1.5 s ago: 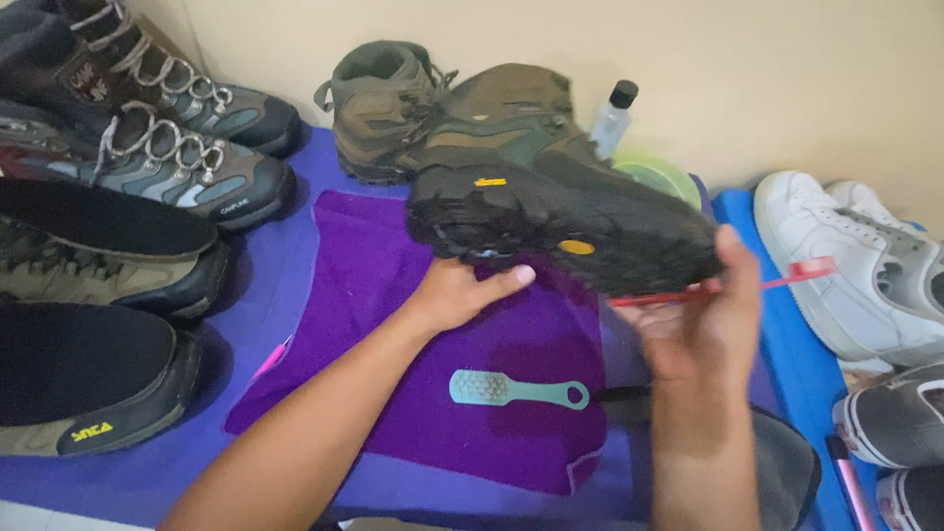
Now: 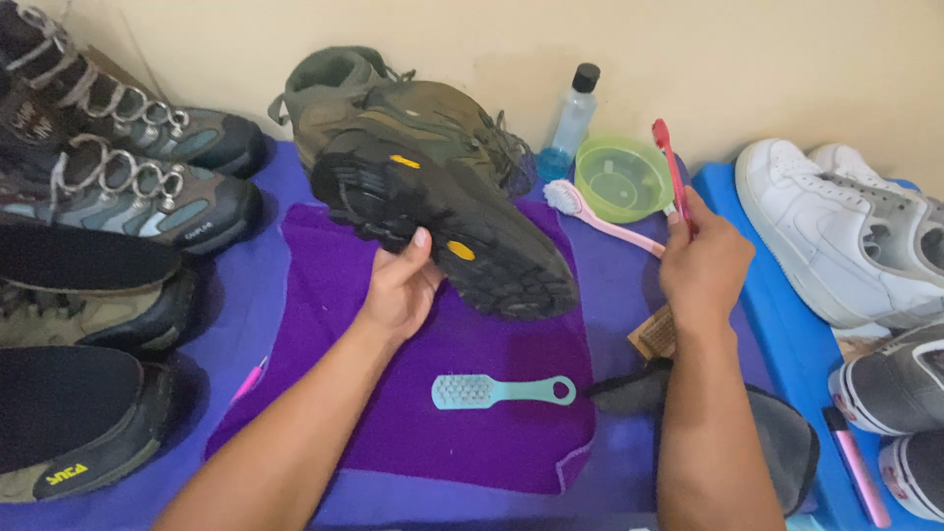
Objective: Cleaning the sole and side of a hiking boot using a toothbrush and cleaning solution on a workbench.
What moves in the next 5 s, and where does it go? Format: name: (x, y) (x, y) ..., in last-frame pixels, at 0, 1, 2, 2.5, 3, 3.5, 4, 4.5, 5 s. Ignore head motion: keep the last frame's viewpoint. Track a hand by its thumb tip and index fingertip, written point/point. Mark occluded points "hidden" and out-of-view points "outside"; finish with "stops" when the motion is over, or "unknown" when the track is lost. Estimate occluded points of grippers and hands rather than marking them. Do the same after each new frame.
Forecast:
red toothbrush: (677, 187) (673, 187) (711, 153) (709, 185) (635, 238) (612, 247) (603, 250) (610, 243) (609, 245)
right hand: (680, 219)/(689, 192) (692, 205)/(688, 203) (725, 221)/(717, 181) (755, 202)/(743, 162) (654, 237)/(649, 229) (627, 249)/(612, 236) (614, 253)/(603, 240) (623, 243)/(611, 238) (624, 247)/(609, 234)

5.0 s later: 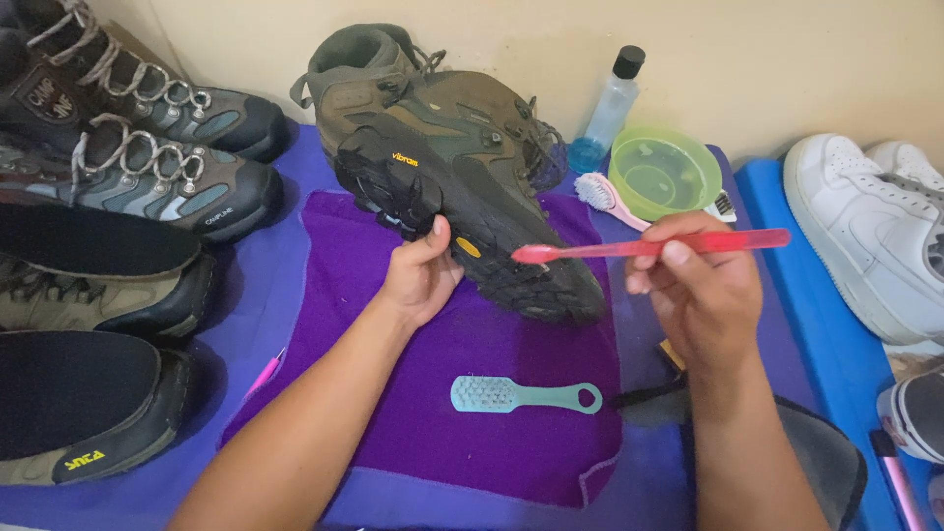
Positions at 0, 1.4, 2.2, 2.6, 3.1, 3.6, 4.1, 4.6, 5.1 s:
red toothbrush: (652, 248) (644, 257) (649, 260) (658, 260) (662, 250) (667, 257) (652, 255) (659, 252) (680, 240)
right hand: (669, 252)/(651, 235) (654, 262)/(637, 247) (660, 253)/(642, 250) (673, 252)/(653, 252) (677, 245)/(653, 241) (681, 246)/(661, 251) (663, 246)/(642, 244) (677, 246)/(654, 244) (707, 234)/(684, 234)

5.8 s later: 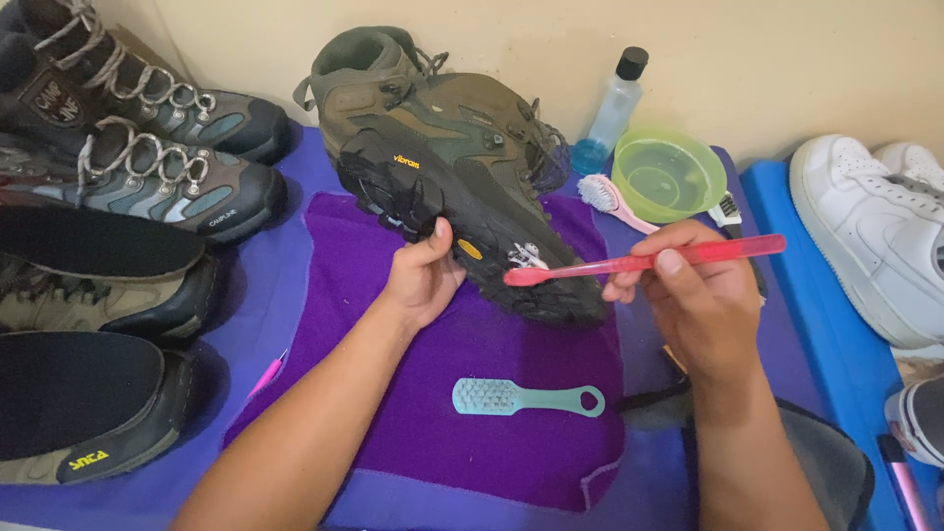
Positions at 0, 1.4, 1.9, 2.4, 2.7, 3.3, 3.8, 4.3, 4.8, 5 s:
red toothbrush: (645, 263) (696, 248) (710, 247) (650, 240) (651, 253) (661, 252) (691, 238) (699, 242) (704, 259) (691, 257)
right hand: (662, 255)/(639, 251) (708, 227)/(694, 242) (730, 228)/(713, 243) (684, 243)/(650, 229) (674, 248)/(649, 244) (685, 247)/(660, 244) (714, 239)/(709, 232) (725, 239)/(704, 227) (724, 238)/(693, 252) (701, 220)/(684, 241)

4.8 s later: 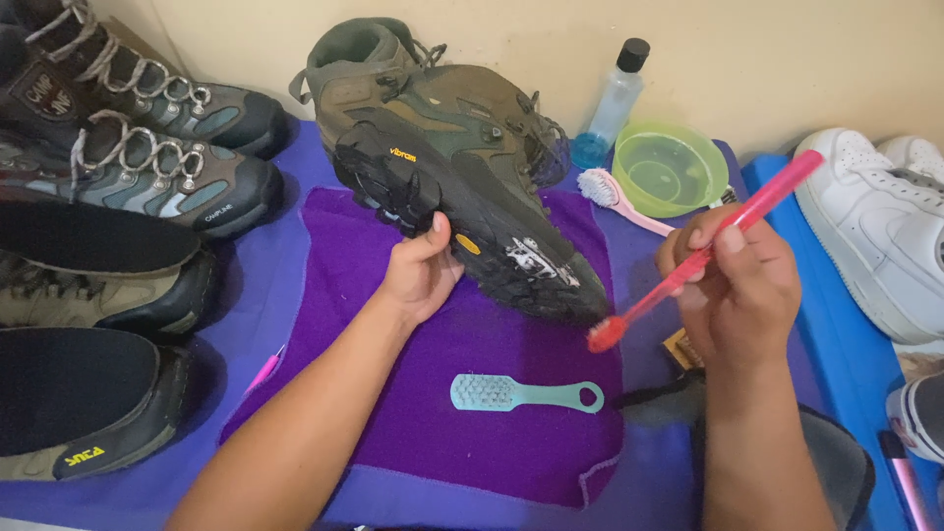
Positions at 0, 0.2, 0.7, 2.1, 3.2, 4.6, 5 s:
red toothbrush: (705, 254) (694, 253) (623, 290) (610, 322) stops
gray cloth with black trim: (823, 457) (823, 457) (823, 457) (823, 457) outside (528, 400) (528, 398)
left hand: (444, 219)/(467, 196) (443, 219)/(465, 192) (443, 211)/(468, 192) (447, 221)/(461, 193) (452, 216)/(473, 193) (455, 205)/(473, 188) (456, 194)/(475, 192)
right hand: (725, 233)/(694, 247) (703, 214)/(685, 235) (625, 268)/(620, 275) (694, 423)/(672, 356) outside (498, 258)/(512, 222) (510, 254)/(511, 228)

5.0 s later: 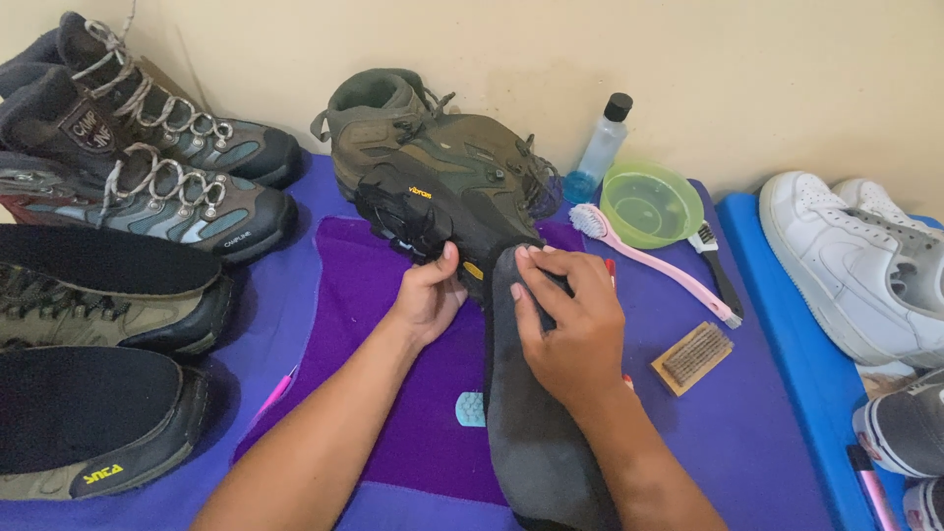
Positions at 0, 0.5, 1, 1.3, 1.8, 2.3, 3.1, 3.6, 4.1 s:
gray cloth with black trim: (534, 406) (530, 408) (553, 408) (549, 424) (552, 417) (553, 419) (555, 420) (555, 420) (553, 427)
right hand: (514, 278)/(516, 256) (535, 270)/(534, 265) (614, 277)/(608, 267) (524, 281)/(520, 261) (582, 291)/(580, 294) (588, 300)/(579, 310) (541, 296)/(547, 282) (596, 307)/(588, 295) (541, 299)/(551, 283)

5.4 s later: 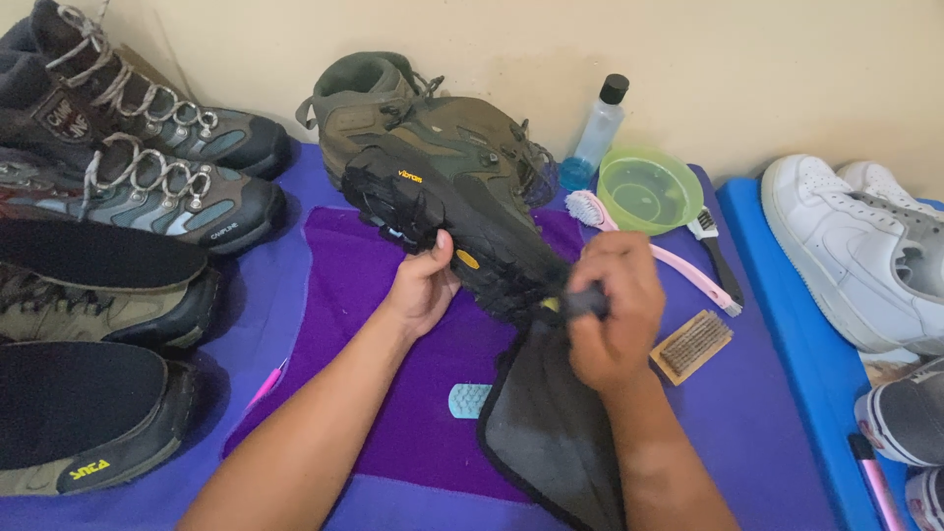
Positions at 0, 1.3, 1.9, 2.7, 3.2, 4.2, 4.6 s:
olive hiking boot with black Vibram sole: (460, 214) (459, 232) stops
gray cloth with black trim: (549, 413) (551, 403) (550, 398) (542, 398) (539, 395) (538, 394) (551, 395)
left hand: (446, 222)/(470, 211) (467, 235)/(443, 223) (462, 224)/(440, 225) stops
right hand: (576, 298)/(576, 294) (557, 267)/(564, 256) (556, 257)/(561, 248) (536, 257)/(541, 248) (535, 255)/(534, 245) (539, 249)/(531, 244) (577, 246)/(569, 239)

